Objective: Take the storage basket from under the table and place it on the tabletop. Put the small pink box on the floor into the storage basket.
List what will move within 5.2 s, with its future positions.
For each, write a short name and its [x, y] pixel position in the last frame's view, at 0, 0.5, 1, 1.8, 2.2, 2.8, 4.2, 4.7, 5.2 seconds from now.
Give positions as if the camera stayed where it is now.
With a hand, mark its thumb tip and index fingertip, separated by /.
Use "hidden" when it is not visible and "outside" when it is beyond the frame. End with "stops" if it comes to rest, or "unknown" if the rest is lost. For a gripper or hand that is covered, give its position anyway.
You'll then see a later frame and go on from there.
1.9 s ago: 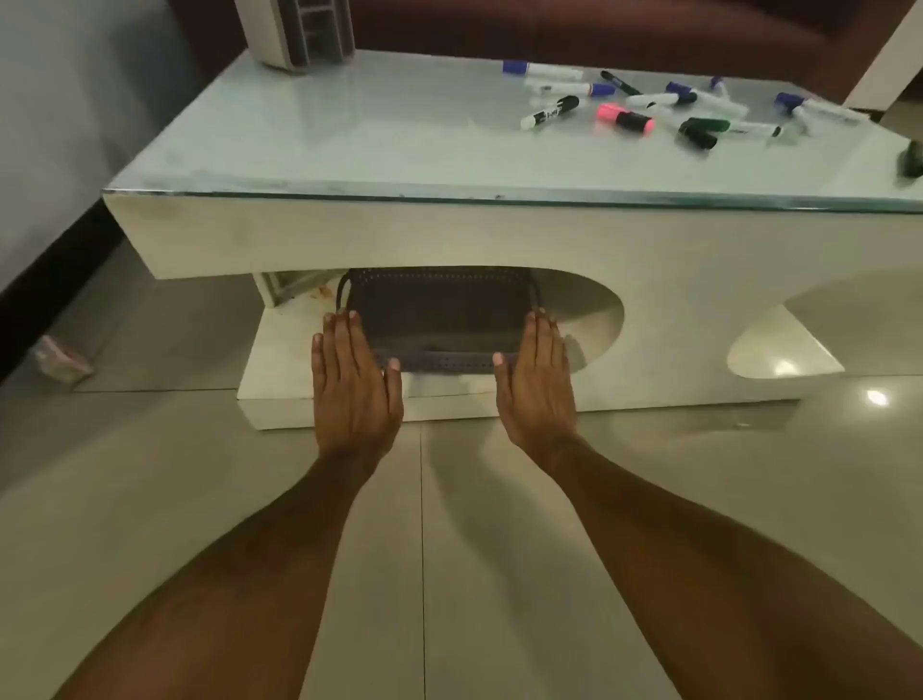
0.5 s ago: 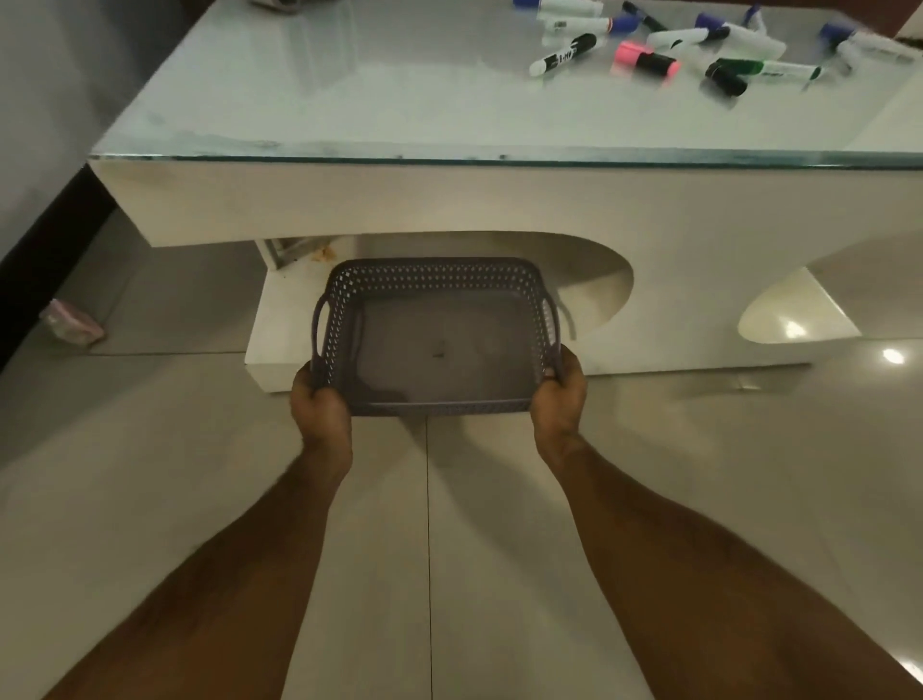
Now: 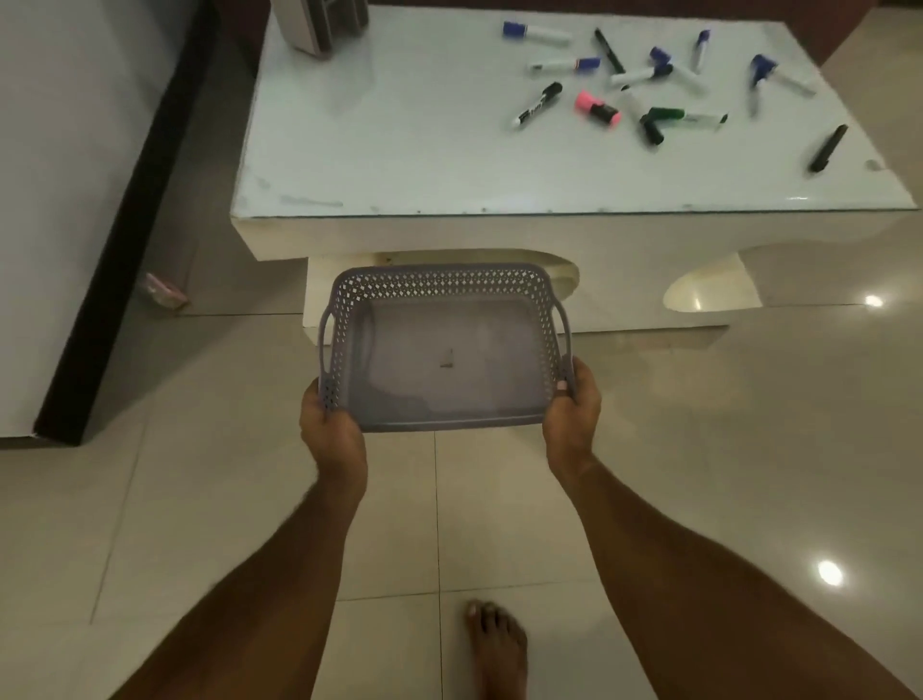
gray perforated storage basket: [444, 349] [453, 211] [403, 128] [408, 113] [416, 125] stops
small pink lidded box: [164, 292] [164, 292] [164, 292] [164, 292] [164, 292] [164, 292] [115, 133] outside [340, 29]
left hand: [337, 390]/[336, 374] [321, 258]/[316, 221] [296, 161]/[295, 139] [289, 93]/[257, 69] [160, 64]/[124, 26] [54, 176]/[23, 161] [78, 126]/[93, 117] outside [314, 21]/[316, 19]
right hand: [561, 387]/[556, 362] [607, 253]/[597, 214] [529, 141]/[515, 116] [478, 63]/[493, 35] [257, 6]/outside [107, 135]/[117, 115] [138, 139]/[147, 129] outside [366, 33]/[366, 27]

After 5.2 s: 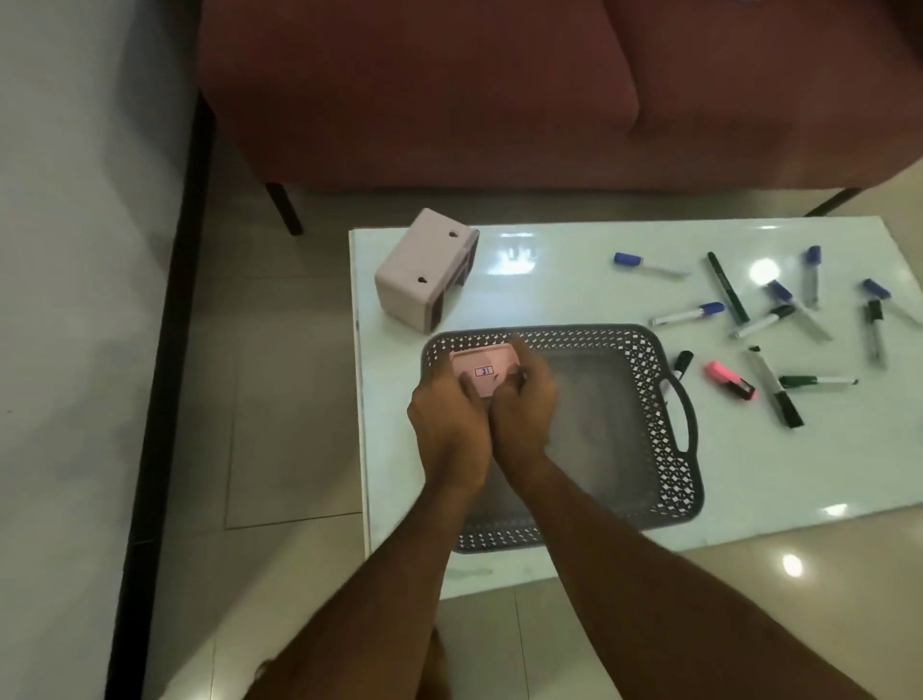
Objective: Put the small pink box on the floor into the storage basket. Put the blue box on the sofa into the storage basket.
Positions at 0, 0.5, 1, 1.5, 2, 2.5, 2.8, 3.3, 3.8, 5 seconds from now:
small pink lidded box: [485, 369] [472, 376] [461, 367] stops
left hand: [458, 369]/[453, 351] [474, 387]/[438, 348] [441, 370]/[413, 332] [196, 132]/[170, 75] outside outside outside outside outside outside
right hand: [515, 373]/[505, 345] [503, 383]/[486, 367] [485, 357]/[499, 320] [334, 112]/[382, 51] outside outside outside outside outside outside

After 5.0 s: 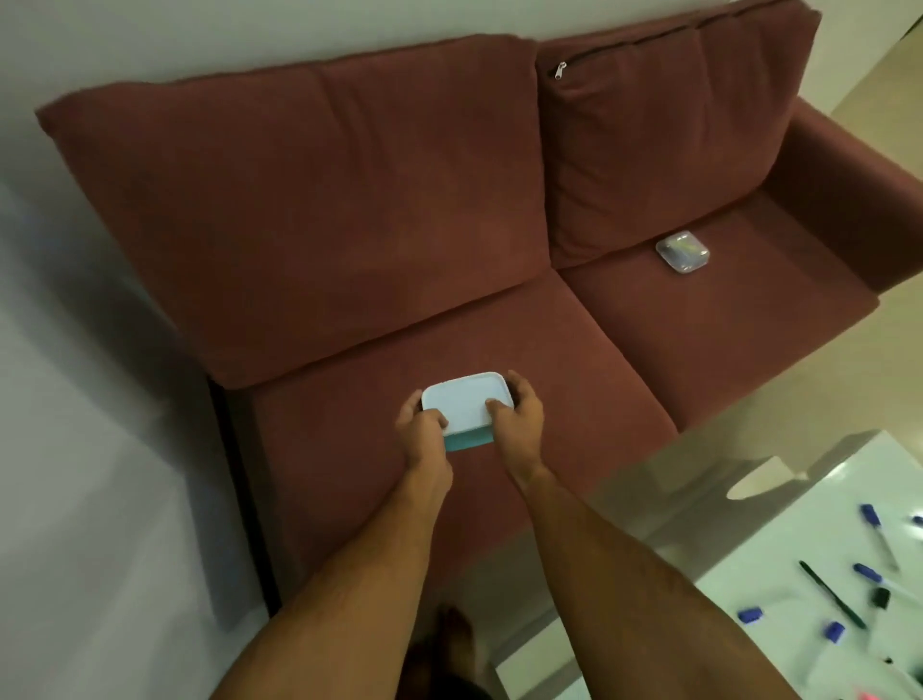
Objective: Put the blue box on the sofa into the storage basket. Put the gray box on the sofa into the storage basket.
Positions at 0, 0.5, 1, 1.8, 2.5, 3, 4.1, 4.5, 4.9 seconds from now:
blue box with pale lid: [467, 408] [529, 508] outside outside outside outside hidden hidden hidden
left hand: [446, 423]/[425, 392] [503, 511]/[488, 490] outside/[695, 684] outside outside outside [689, 440]/[666, 379] [716, 297]/[699, 257] [723, 230]/[708, 208]
right hand: [492, 406]/[504, 379] [563, 501]/[564, 470] outside/[786, 671] outside outside outside [749, 469]/[787, 430] [784, 322]/[822, 297] [768, 243]/[790, 231]

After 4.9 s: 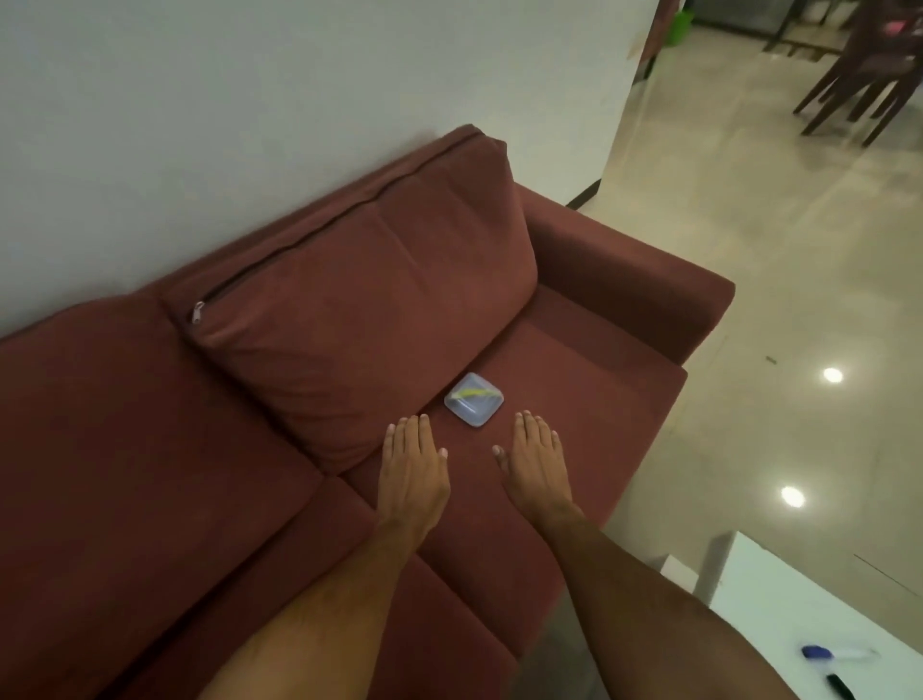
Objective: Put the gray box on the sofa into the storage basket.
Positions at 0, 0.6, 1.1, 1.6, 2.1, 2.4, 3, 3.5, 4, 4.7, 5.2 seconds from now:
clear box with gray lid: [473, 398] [477, 395] [472, 413] [414, 466] outside outside outside outside outside outside outside
left hand: [438, 453]/[419, 424] [467, 396]/[451, 384] [463, 402]/[438, 402] [386, 452]/[393, 461] outside outside outside outside outside outside outside
right hand: [499, 444]/[523, 413] [493, 402]/[507, 402] [484, 410]/[497, 401] [440, 438]/[444, 429] outside/[298, 698] outside outside outside outside outside outside

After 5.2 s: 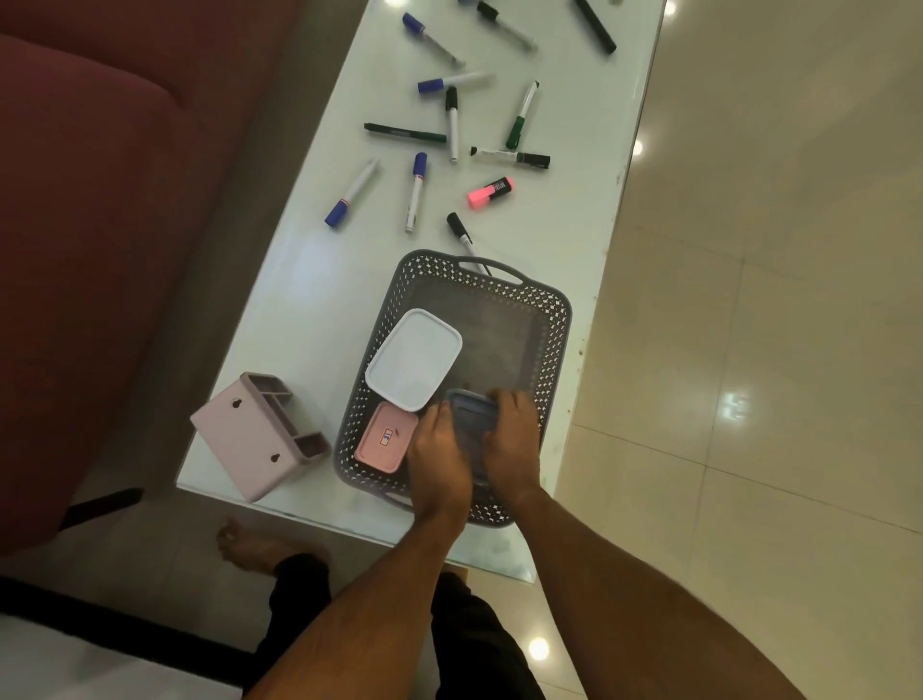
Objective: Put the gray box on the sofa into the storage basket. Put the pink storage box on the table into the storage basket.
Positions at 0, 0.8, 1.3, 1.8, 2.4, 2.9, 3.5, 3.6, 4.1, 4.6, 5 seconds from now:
clear box with gray lid: [472, 429] [465, 441] [460, 461] stops
pink compartment organizer box: [258, 434] [258, 434] [258, 434] [258, 434] [258, 434] [254, 419] [256, 367] [289, 351] [428, 313] [512, 353] [503, 362]
left hand: [449, 431]/[448, 401] [447, 457]/[439, 421] [409, 412]/[381, 379] [422, 419]/[385, 375] [306, 390]/[267, 373] [297, 409]/[207, 434] [268, 367]/[209, 374] [286, 350]/[241, 356] [398, 305]/[363, 313] [480, 384]/[449, 380] [476, 394]/[442, 389]
right hand: [494, 435]/[490, 399] [476, 447]/[483, 412] [446, 362]/[468, 338] [425, 351]/[442, 316] [338, 335]/[333, 297] [292, 390]/[247, 369] [272, 310]/[260, 313] [298, 289]/[286, 291] [445, 249]/[440, 254] [526, 295]/[520, 298] [515, 314]/[503, 315]

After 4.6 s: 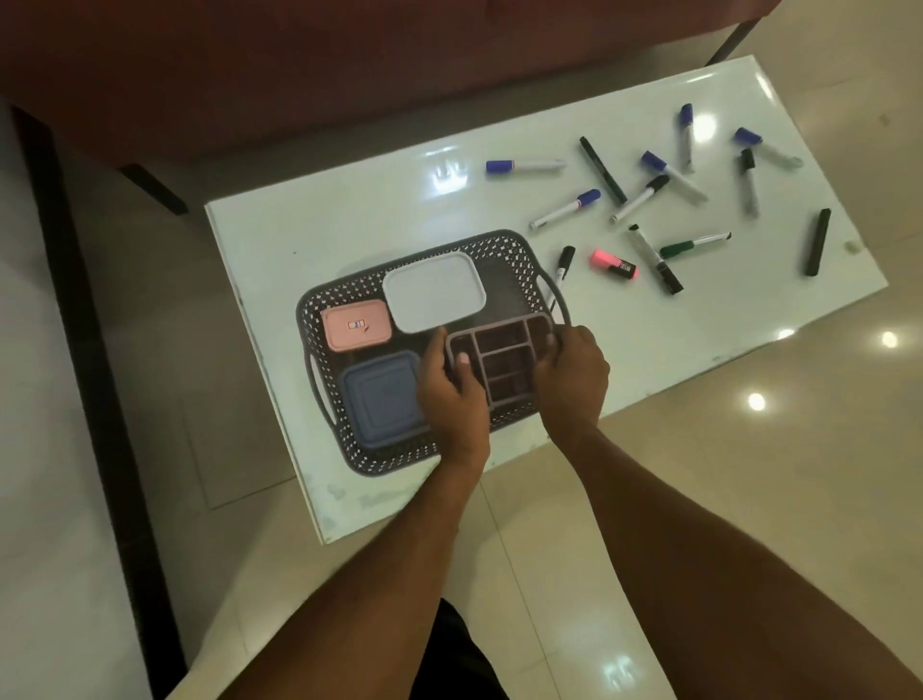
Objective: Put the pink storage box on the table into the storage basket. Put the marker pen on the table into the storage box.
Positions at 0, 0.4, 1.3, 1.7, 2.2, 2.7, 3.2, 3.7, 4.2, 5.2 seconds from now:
pink compartment organizer box: [502, 362] [489, 365] [484, 355] [485, 355] [499, 344] stops
black-capped marker with black label: [560, 274] [560, 274] [560, 274] [560, 274] [560, 274] [560, 274] [577, 222] [549, 225] [599, 143] [438, 356]
blue-capped white marker: [565, 209] [565, 209] [565, 209] [565, 209] [565, 209] [565, 209] [565, 209] [581, 211] [600, 135] [431, 348]
black-capped white marker: [655, 258] [655, 258] [655, 258] [655, 258] [655, 258] [655, 258] [649, 216] [699, 243] [676, 131] [549, 303]
green-capped white marker: [695, 244] [695, 244] [695, 244] [695, 244] [695, 244] [695, 244] [695, 244] [687, 253] [650, 135] [532, 302]
left hand: [456, 355]/[440, 329] [446, 365]/[429, 335] [444, 360]/[421, 336] [444, 357]/[424, 337] [491, 295]/[466, 271] [582, 265]/[586, 246] [579, 246]/[572, 224] [579, 214]/[580, 201] [604, 148]/[596, 132] [449, 339]/[421, 329]
right hand: [557, 336]/[552, 337] [535, 342]/[527, 336] [521, 348]/[521, 320] [516, 343]/[524, 316] [578, 285]/[568, 293] [686, 242]/[678, 251] [660, 228]/[653, 223] [699, 256]/[683, 245] [658, 146]/[652, 144] [521, 317]/[539, 284]

